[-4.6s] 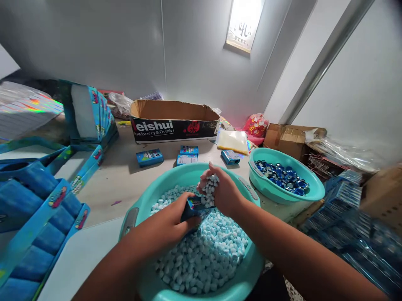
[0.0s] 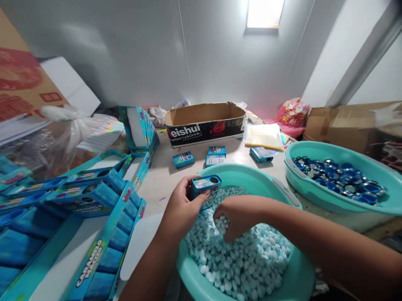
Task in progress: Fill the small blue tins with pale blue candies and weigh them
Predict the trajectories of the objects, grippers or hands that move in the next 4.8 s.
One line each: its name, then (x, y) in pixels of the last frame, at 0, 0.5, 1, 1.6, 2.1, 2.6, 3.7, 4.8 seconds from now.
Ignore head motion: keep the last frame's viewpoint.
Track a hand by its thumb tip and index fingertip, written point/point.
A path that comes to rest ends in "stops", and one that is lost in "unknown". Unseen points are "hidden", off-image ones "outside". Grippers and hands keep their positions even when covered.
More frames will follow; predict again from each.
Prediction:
small blue candy tin: (205, 189) (203, 191) (205, 189) (213, 195) (220, 201) (218, 200) (214, 206) (213, 202)
handful of pale blue candies: (222, 223) (222, 211) hidden hidden (231, 179) (233, 166) (220, 181) (221, 184)
left hand: (209, 189)/(201, 176) (208, 191)/(201, 177) (219, 196)/(207, 179) unknown
right hand: (227, 244)/(214, 224) (217, 231)/(220, 224) unknown

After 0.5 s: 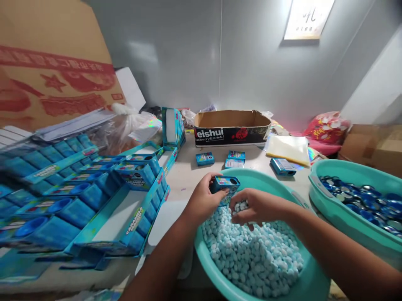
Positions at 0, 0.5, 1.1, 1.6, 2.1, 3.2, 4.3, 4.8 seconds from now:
small blue candy tin: (225, 187) (227, 186) (233, 193) (239, 199) (237, 198) (233, 202) (233, 199) (234, 198)
handful of pale blue candies: (241, 208) hidden hidden (253, 182) (257, 170) (242, 181) (243, 184) (244, 181)
left hand: (230, 188)/(224, 175) (238, 195)/(230, 178) unknown

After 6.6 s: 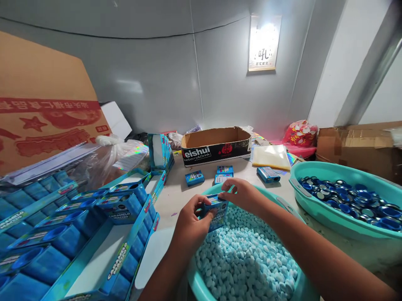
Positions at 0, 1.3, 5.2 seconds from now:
small blue candy tin: (214, 211) (193, 194) (158, 247)
left hand: (215, 208)/(209, 206) (193, 199)/(182, 199) (215, 290)/(221, 276)

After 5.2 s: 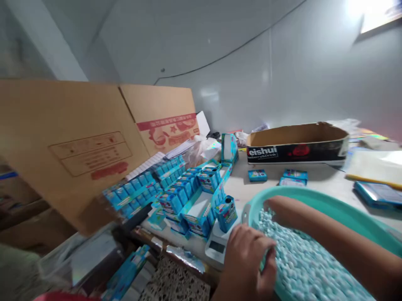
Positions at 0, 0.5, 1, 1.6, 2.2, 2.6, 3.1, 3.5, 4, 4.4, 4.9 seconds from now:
left hand: (269, 259)/(277, 252) (306, 286)/(307, 272) (318, 282)/(314, 269) (313, 274)/(315, 269) (301, 273)/(300, 271) (301, 278)/(304, 278) (266, 229)/(270, 230) (227, 197)/(229, 198) outside/(320, 291) outside (297, 258)/(306, 258)

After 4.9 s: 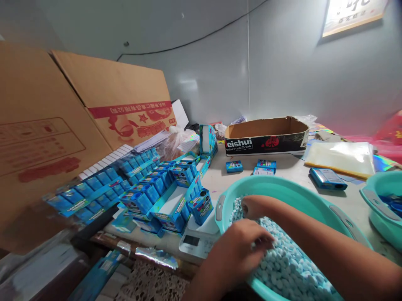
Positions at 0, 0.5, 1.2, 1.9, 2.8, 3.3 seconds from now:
left hand: (262, 241)/(269, 240) (203, 189)/(205, 190) (292, 292)/(296, 280) (282, 284)/(299, 279) (273, 266)/(289, 260) (272, 267)/(289, 266)

